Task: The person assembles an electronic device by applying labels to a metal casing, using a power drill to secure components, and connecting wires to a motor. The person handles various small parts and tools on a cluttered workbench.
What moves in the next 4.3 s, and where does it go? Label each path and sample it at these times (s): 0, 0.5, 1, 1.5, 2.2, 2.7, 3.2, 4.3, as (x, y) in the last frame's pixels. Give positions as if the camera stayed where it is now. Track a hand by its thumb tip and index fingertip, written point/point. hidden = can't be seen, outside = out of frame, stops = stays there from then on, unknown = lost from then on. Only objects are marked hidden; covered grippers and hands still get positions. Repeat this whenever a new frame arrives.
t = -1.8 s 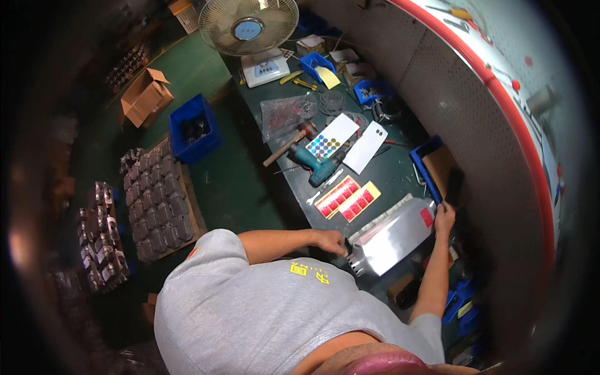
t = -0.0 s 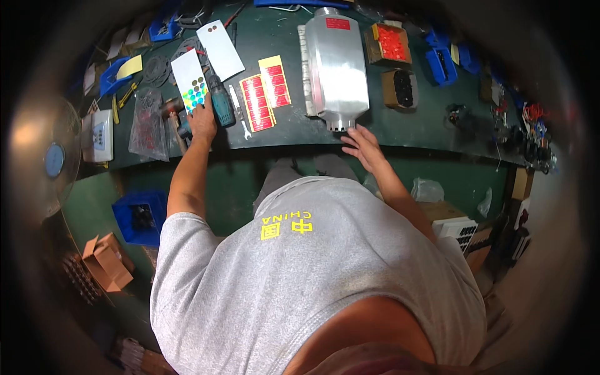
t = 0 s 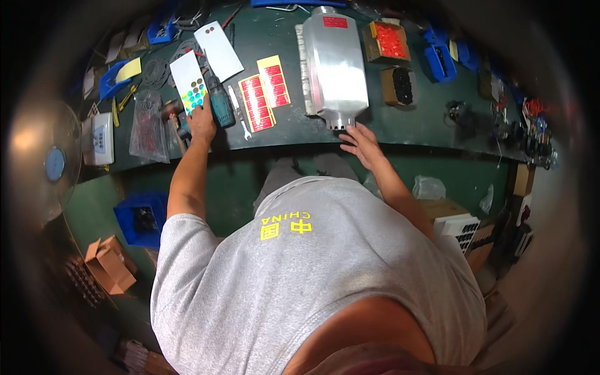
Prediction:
teal power drill: (219, 103) (195, 116) (287, 106) (306, 107) (328, 100) (325, 94) (316, 91) (238, 22)
left hand: (207, 122)/(205, 96) (224, 131)/(220, 109) (346, 134)/(344, 113) (355, 125)/(361, 101) (373, 114)/(379, 97) (362, 113)/(360, 100) (362, 124)/(363, 107) (252, 29)/(252, 17)
right hand: (349, 128)/(346, 125) (333, 125)/(329, 123) (329, 124)/(321, 123) (327, 125)/(319, 125) (330, 124)/(321, 123) (327, 122)/(318, 123) (349, 115)/(350, 104) (336, 37)/(335, 29)

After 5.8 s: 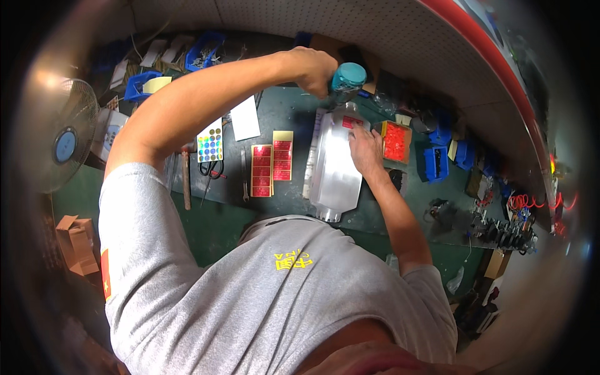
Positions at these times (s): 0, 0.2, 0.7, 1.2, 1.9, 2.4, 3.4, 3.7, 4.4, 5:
silver metal casing cover with red label: (339, 164) (339, 164) (339, 164) (339, 164) (355, 166) (408, 208) (406, 203) (405, 205) (413, 196) (413, 196)
teal power drill: (347, 81) (320, 72) (263, 148) (255, 160) stops
left hand: (320, 96)/(323, 86) (304, 97)/(307, 81) (254, 157)/(256, 139) (289, 119)/(289, 107) (366, 94)/(361, 97) (420, 160)/(418, 145) (305, 232)/(304, 227) (344, 218)/(345, 215) (488, 228)/(488, 211) (458, 246)/(464, 236)
right hand: (352, 137)/(355, 126) (352, 136)/(355, 125) (370, 164)/(377, 159) (351, 216)/(334, 222) (361, 219)/(346, 217) (398, 248)/(396, 240) (399, 231)/(390, 227) (396, 231)/(391, 231) (460, 232)/(451, 216) (459, 236)/(453, 227)

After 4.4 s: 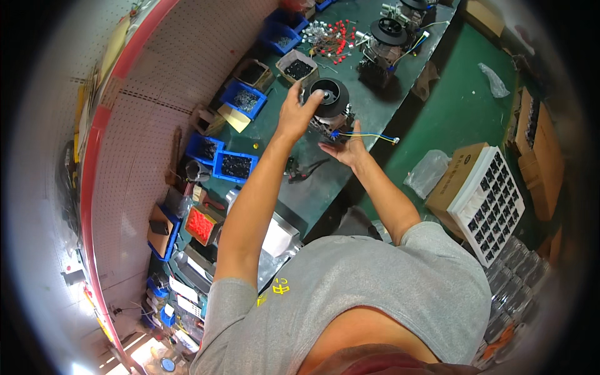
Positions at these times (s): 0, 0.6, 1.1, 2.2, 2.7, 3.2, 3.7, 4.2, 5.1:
finned motor assembly with black fan and wires: (331, 111) (329, 158) (256, 235) (202, 277) (204, 275) (212, 269) (208, 271) (198, 282) (198, 282)
left hand: (319, 99)/(299, 86) (310, 198)/(303, 176) (235, 269)/(232, 264) (215, 305)/(216, 303) (216, 301)/(218, 298) (228, 290)/(227, 286) (229, 290)/(228, 287) (223, 298)/(218, 294) (210, 281)/(209, 278)
right hand: (359, 119)/(330, 129) (347, 141)/(331, 144) (250, 241)/(247, 206) (197, 279)/(183, 251) (202, 274)/(189, 247) (232, 275)/(239, 267) (235, 276)/(240, 271) (211, 275)/(206, 271) (209, 271)/(208, 268)

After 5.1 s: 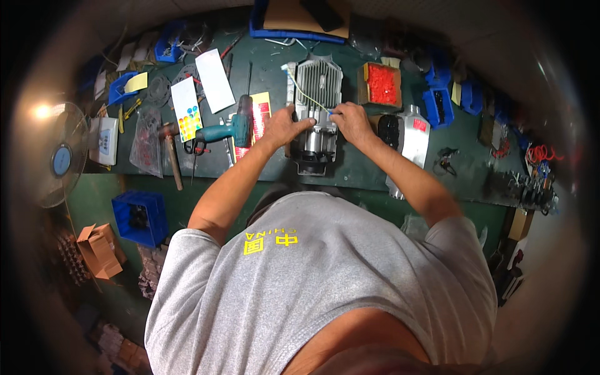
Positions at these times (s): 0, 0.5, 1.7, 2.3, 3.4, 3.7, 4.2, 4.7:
small red cap: hidden hidden hidden hidden hidden (327, 136) (310, 125) (264, 83)
left hand: (314, 123)/(297, 114) (309, 121)/(293, 102) (259, 167)/(258, 165) (263, 167)/(263, 164) (291, 155)/(291, 160) (327, 141)/(326, 148) (310, 122)/(306, 132) (265, 77)/(266, 84)
right hand: (335, 118)/(336, 114) (337, 121)/(338, 110) (349, 163)/(343, 160) (361, 145)/(357, 141) (371, 100)/(373, 90) (333, 147)/(332, 132) (315, 131)/(316, 123) (308, 85)/(308, 75)

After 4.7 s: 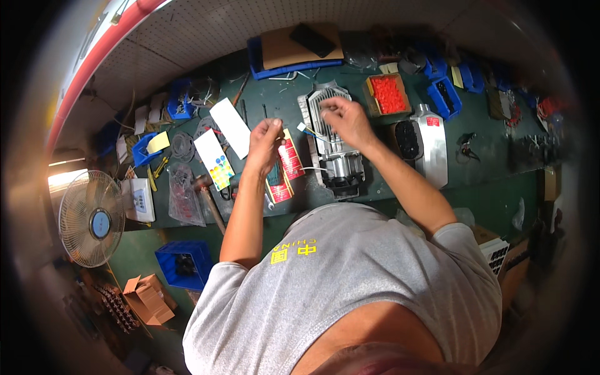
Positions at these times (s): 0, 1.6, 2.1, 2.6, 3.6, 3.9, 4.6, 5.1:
small red cap: (280, 127) (302, 106) (309, 105) stops
small red cap: hidden hidden hidden hidden (373, 133) (354, 105) (348, 99) (347, 98)
left hand: (280, 121)/(282, 126) (311, 104)/(303, 110) (282, 128)/(280, 126) (287, 168)/(286, 165) (364, 134)/(362, 140) (346, 104)/(346, 110) (358, 126)/(357, 124) (314, 195)/(314, 197)
right hand: (320, 118)/(317, 108) (351, 111)/(352, 106) (386, 94)/(386, 88) (371, 82)/(372, 83) (372, 132)/(370, 136) (352, 106)/(352, 108) (343, 99)/(344, 100) (345, 98)/(347, 98)

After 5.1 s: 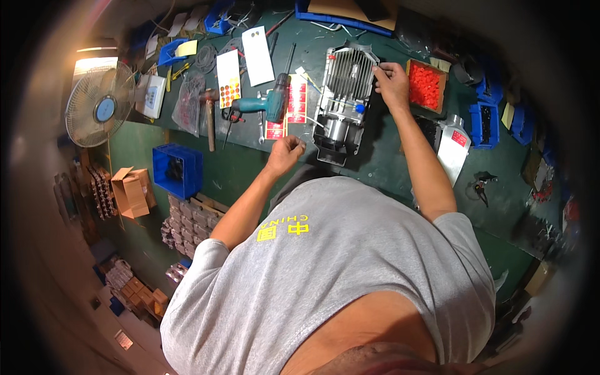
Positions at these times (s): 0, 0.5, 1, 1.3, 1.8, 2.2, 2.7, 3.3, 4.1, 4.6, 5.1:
left hand: (304, 146)/(304, 149) (314, 121)/(315, 114) (314, 124)/(316, 121) (304, 139)/(303, 141) (379, 163)/(369, 173) (406, 180)/(397, 189) (396, 194)/(388, 203) (398, 190)/(389, 196) (375, 178)/(378, 169) (313, 122)/(313, 124) (317, 121)/(312, 123)
right hand: (377, 68)/(380, 69) (379, 137)/(379, 138) (364, 153)/(364, 155) (397, 155)/(396, 155) (473, 159)/(471, 157) (528, 154)/(529, 154) (530, 122)/(531, 119) (542, 129)/(542, 129) (380, 169)/(381, 167) (346, 143)/(347, 138) (363, 148)/(362, 144)

